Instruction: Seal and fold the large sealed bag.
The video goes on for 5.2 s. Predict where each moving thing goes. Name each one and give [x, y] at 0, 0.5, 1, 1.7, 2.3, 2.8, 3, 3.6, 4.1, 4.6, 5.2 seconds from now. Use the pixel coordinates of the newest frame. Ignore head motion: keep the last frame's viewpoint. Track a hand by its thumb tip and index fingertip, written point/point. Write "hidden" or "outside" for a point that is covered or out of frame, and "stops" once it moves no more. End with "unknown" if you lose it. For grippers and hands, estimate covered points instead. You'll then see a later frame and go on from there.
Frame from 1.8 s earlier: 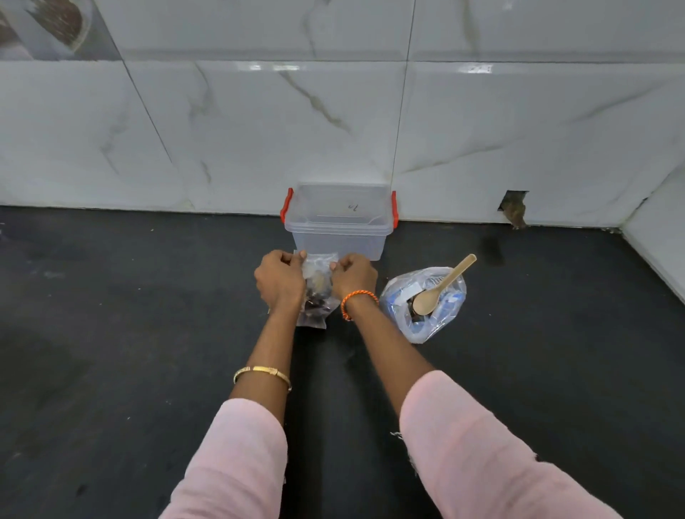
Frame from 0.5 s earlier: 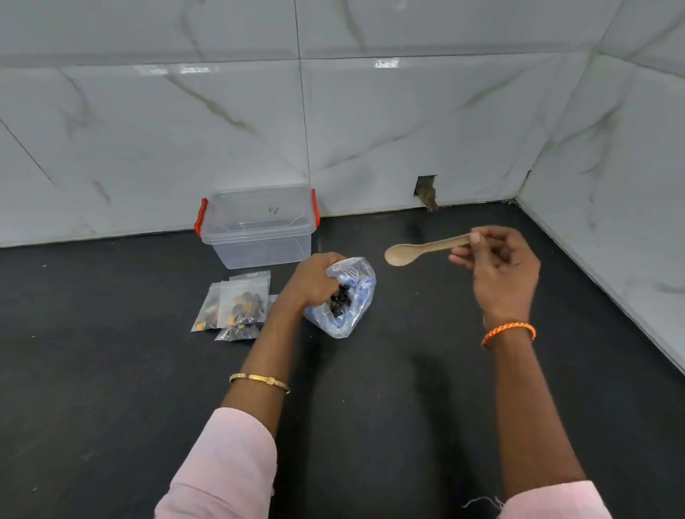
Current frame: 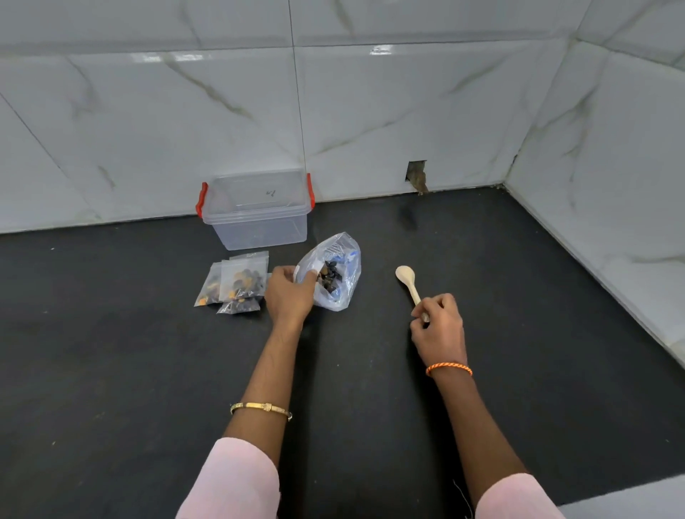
wooden spoon: [414, 293] [404, 276] stops
large clear bag with blue zipper: [330, 272] [332, 259] [326, 247] [324, 265] [325, 264] [335, 264] [332, 254] [326, 248] [334, 262] [315, 245] [323, 279]
left hand: [315, 269]/[300, 271] [319, 277]/[317, 273] [316, 254]/[313, 261] [287, 263]/[284, 262] [292, 245]/[290, 255] [311, 253]/[317, 252] [312, 254]/[313, 253] [286, 245]/[286, 223] [309, 238]/[310, 239] [293, 219]/[287, 212] [344, 233]/[329, 247]
right hand: [420, 320]/[415, 318] [360, 247]/[354, 250] [345, 224]/[343, 246] [352, 246]/[357, 235] [342, 259]/[347, 261] [344, 261]/[344, 263] [339, 233]/[335, 243] [364, 234]/[362, 220] [367, 229]/[372, 228] [355, 218]/[353, 210] [329, 223]/[335, 228]

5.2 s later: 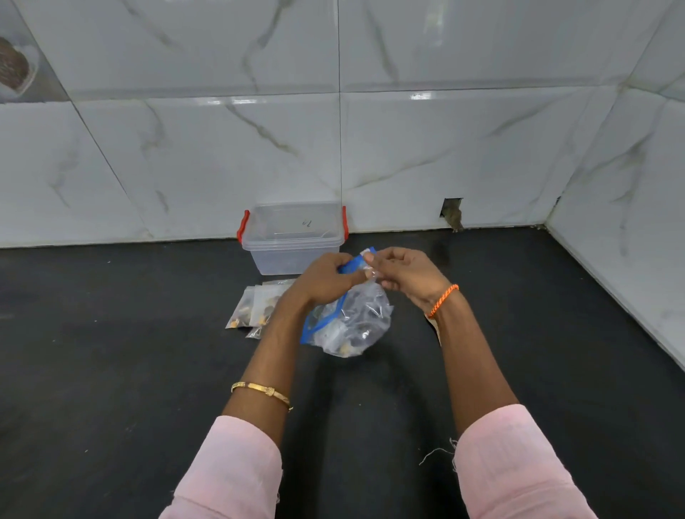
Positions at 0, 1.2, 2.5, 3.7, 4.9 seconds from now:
large clear bag with blue zipper: [351, 314] [360, 287] [354, 290] [368, 268] [351, 292]
left hand: [375, 270]/[359, 281] [340, 264]/[298, 274] [297, 241]/[306, 228] [315, 216]/[319, 220] [312, 279]/[328, 303]
right hand: [361, 259]/[367, 263] [385, 276]/[383, 281] [413, 236]/[407, 229] [436, 210]/[432, 211] [390, 279]/[397, 286]

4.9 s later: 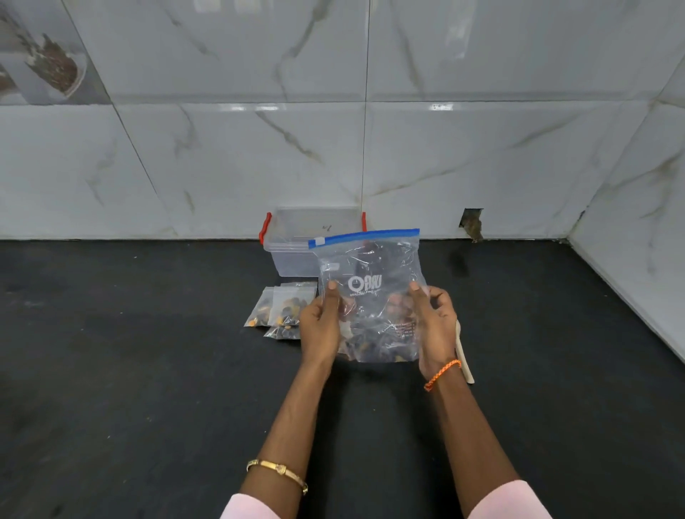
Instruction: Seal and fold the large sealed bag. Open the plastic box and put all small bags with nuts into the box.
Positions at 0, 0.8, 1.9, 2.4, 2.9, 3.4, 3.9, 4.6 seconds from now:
large clear bag with blue zipper: [370, 296] [380, 338] [391, 338] [391, 343] [384, 298] [376, 299] stops
clear plastic box with red latches: [310, 247] [310, 247] [310, 247] [310, 247] [310, 247] [315, 248] [338, 188] [381, 409]
clear plastic lid: [311, 226] [311, 226] [311, 226] [311, 226] [311, 226] [314, 227] [339, 161] [383, 385]
left hand: [332, 282]/[347, 307] [368, 367]/[350, 299] [379, 339]/[352, 301] [380, 338]/[364, 303] [371, 292]/[354, 269] [276, 218]/[260, 229] [284, 137]/[280, 153] [308, 355]/[306, 378]
right hand: [409, 285]/[416, 293] [389, 374]/[395, 312] [438, 307]/[435, 325] [446, 317]/[438, 322] [427, 284]/[418, 287] [354, 223]/[363, 226] [400, 146]/[406, 163] [458, 339]/[455, 375]

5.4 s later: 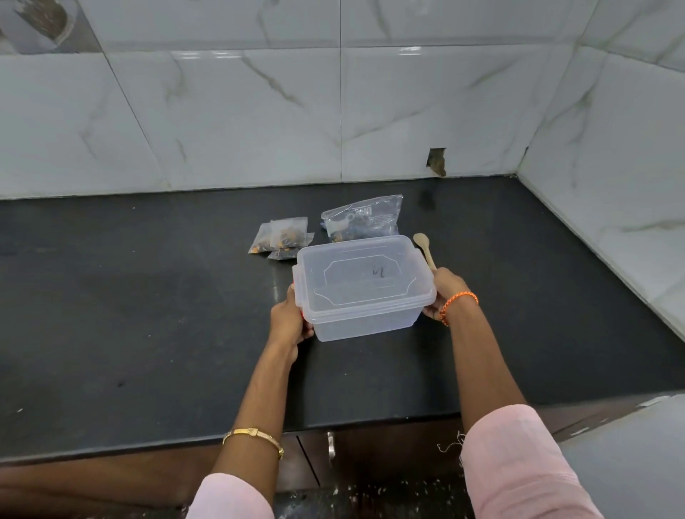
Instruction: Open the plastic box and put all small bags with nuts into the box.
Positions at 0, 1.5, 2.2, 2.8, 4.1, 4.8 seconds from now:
large clear bag with blue zipper: [362, 218] [362, 218] [362, 218] [361, 215] [360, 279] [340, 278]
clear plastic lid: [363, 275] [469, 247] [504, 312] stops
left hand: [298, 289]/[315, 303] [285, 269]/[290, 265] [306, 235]/[305, 241] [337, 216]/[328, 215] [330, 265]/[328, 248] [307, 209]/[295, 217]
right hand: [424, 276]/[417, 281] [493, 210]/[481, 216] [495, 246]/[491, 235] [388, 212]/[393, 208] [391, 258]/[390, 250] [371, 200]/[363, 204]

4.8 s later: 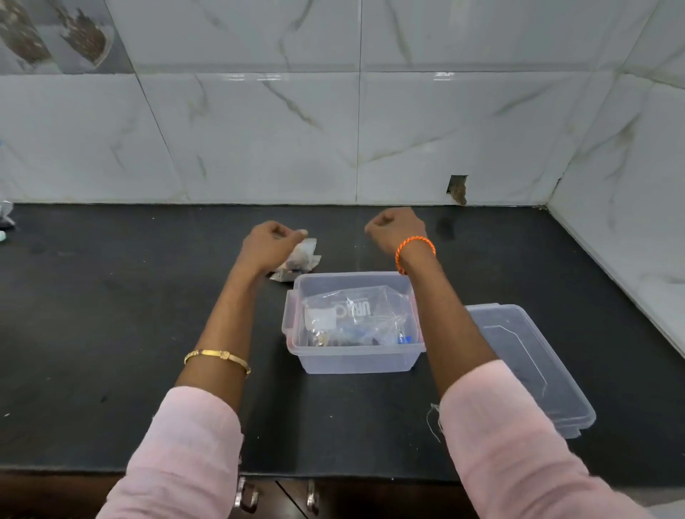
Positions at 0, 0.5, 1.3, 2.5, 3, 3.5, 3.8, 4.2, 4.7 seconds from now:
small clear bag of nuts: [300, 255] [283, 253] [282, 219] [330, 327] [324, 330] stops
small clear bag of nuts: hidden hidden [331, 218] [379, 330] stops
small clear bag of nuts: hidden hidden [291, 257] [291, 257] [295, 252] [296, 247] [291, 246] [272, 208] [334, 255]
small clear bag of nuts: [287, 274] [287, 274] [287, 274] [287, 274] [287, 274] [297, 265] [294, 263] [311, 218] [396, 268]
left hand: [307, 234]/[295, 241] [273, 253]/[258, 257] [284, 229]/[276, 210] [325, 324]/[318, 301] [297, 250]/[272, 247] [298, 259]/[287, 259] [290, 258]/[287, 260] [282, 214]/[281, 212] [332, 265]/[335, 258]
right hand: [375, 228]/[367, 232] [282, 245]/[307, 248] [339, 227]/[340, 212] [400, 313]/[410, 284] [331, 236]/[325, 241] [304, 250]/[310, 255] [298, 251]/[297, 258] [322, 211]/[322, 211] [404, 256]/[403, 252]

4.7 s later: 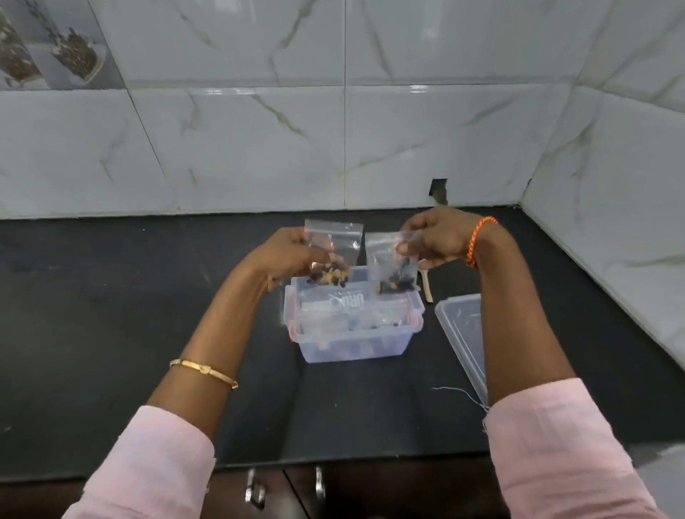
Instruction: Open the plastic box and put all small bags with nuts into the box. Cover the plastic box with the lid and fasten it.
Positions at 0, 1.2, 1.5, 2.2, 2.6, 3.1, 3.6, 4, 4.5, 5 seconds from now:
clear plastic lid: [467, 340] [467, 340] [467, 340] [467, 340] [495, 352] [433, 269] [342, 298] [351, 297] stops
small clear bag of nuts: [333, 254] [331, 320] [337, 319] [330, 315] [330, 315] hidden hidden hidden hidden hidden
small clear bag of nuts: [392, 262] [377, 316] [372, 316] [381, 312] [381, 312] hidden hidden hidden hidden hidden
left hand: [331, 263]/[334, 257] [327, 330]/[318, 309] [331, 326]/[322, 314] [493, 321]/[500, 325] [488, 348]/[460, 331] [393, 230]/[376, 228] [284, 295]/[278, 295] [297, 294]/[292, 295] [304, 304]/[303, 311] [305, 300]/[297, 307]
right hand: [398, 251]/[397, 247] [392, 322]/[393, 292] [389, 317]/[385, 291] [507, 298]/[509, 299] [533, 347]/[543, 346] [461, 234]/[449, 233] [356, 265]/[340, 266] [368, 267]/[350, 260] [363, 275]/[351, 260] [372, 271]/[355, 259]

